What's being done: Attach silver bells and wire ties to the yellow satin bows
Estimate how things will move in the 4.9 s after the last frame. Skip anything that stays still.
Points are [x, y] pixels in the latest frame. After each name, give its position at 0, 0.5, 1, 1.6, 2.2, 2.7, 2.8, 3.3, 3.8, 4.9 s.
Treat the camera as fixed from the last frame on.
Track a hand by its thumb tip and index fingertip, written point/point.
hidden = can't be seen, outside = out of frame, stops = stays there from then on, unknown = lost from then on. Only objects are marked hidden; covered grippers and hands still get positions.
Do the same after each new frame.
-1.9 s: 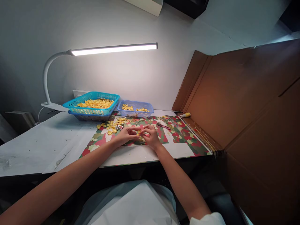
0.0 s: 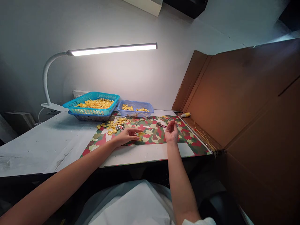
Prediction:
left hand: [141, 139]/[143, 133] [141, 138]/[143, 134] [142, 139]/[142, 137] [140, 137]/[140, 134] [141, 136]/[139, 135] [136, 132]/[136, 129] [137, 131]/[136, 130] [136, 126]/[137, 125] [138, 127]/[139, 129] [140, 129]/[140, 130]
right hand: [174, 120]/[174, 122] [176, 121]/[175, 122] [173, 119]/[174, 122] [167, 119]/[168, 122] [169, 118]/[169, 122] [165, 120]/[165, 122] [163, 120]/[164, 123] [143, 131]/[145, 133] [140, 133]/[141, 134] [139, 132]/[140, 133]

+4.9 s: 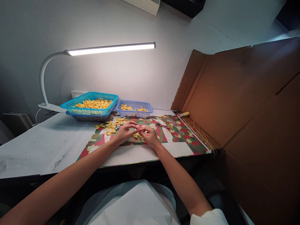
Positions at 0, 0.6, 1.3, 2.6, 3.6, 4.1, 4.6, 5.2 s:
yellow satin bow: [137, 136] [137, 133] [139, 129] [140, 130] [139, 138] stops
small silver bell: [138, 128] [140, 133] [142, 139] [142, 139] hidden hidden hidden hidden
left hand: [139, 129]/[139, 130] [137, 133]/[135, 132] [137, 130]/[136, 131] [139, 130]/[137, 132] [140, 135]/[137, 137] [138, 133]/[137, 133] [139, 135]/[137, 135] [141, 135]/[137, 137]
right hand: [138, 132]/[139, 132] [152, 123]/[150, 124] [144, 129]/[147, 135] [145, 127]/[146, 132] [143, 137]/[143, 136] [143, 135]/[143, 136] stops

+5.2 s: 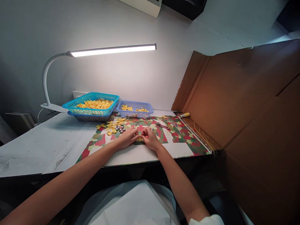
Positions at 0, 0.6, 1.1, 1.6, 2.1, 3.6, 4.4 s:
yellow satin bow: [140, 138] [140, 135] [140, 131] [139, 129] [141, 131] [140, 134] [139, 137]
left hand: [141, 136]/[138, 137] [139, 132]/[136, 134] [138, 130]/[136, 131] [138, 129]/[136, 131] [139, 130]/[137, 133] [141, 133]/[137, 135] [140, 133]/[137, 136]

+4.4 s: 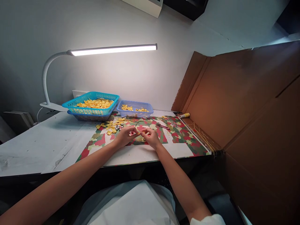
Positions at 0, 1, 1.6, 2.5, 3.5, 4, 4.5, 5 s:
yellow satin bow: [139, 137] [139, 135] [136, 134] [138, 136] [145, 147] stops
small silver bell: hidden [139, 133] [140, 134] [140, 136] hidden hidden hidden [144, 150]
thin gold wire tie: hidden [151, 122] [147, 128] [148, 130] [144, 135] stops
left hand: [140, 133]/[137, 136] [139, 131]/[139, 132] [137, 128]/[139, 130] [139, 132]/[140, 135] [146, 157]/[145, 148] [150, 157]/[148, 157] [143, 144]/[143, 140] [138, 133]/[138, 129]
right hand: [140, 132]/[141, 133] [160, 105]/[160, 106] [157, 117]/[156, 117] [159, 118]/[158, 118] [144, 119]/[146, 120] [143, 121]/[146, 121] stops

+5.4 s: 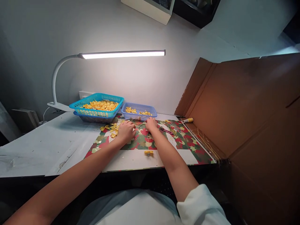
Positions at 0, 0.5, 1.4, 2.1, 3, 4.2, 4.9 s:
left hand: [137, 131]/[135, 128] [138, 129]/[135, 125] [145, 127]/[144, 125] [143, 126]/[142, 125] [145, 126]/[145, 124] [147, 129]/[146, 127] [147, 129]/[145, 127]
right hand: [144, 123]/[145, 121] [145, 124]/[145, 122] [149, 125]/[149, 125] stops

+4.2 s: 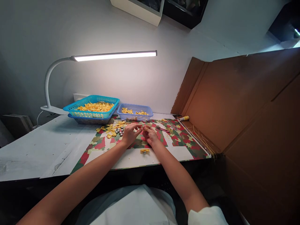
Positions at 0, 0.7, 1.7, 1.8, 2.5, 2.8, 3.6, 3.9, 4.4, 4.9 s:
yellow satin bow: [145, 151] [145, 151] [145, 151] [145, 151] [145, 150] [146, 143] [142, 137] stops
left hand: [143, 128]/[142, 126] [143, 128]/[142, 126] [142, 127]/[140, 125] [142, 128]/[141, 126] [145, 155]/[144, 151] [147, 143]/[142, 145] [140, 131]/[141, 131] [141, 132]/[141, 133] [142, 134]/[143, 133] [143, 135]/[143, 134]
right hand: [146, 123]/[144, 125] [145, 124]/[144, 125] [144, 127]/[143, 130] [143, 128]/[143, 130] [149, 124]/[150, 127] [149, 124]/[150, 127] [146, 128]/[145, 131] [145, 134]/[146, 136] [142, 132]/[143, 135] [142, 132]/[142, 135]

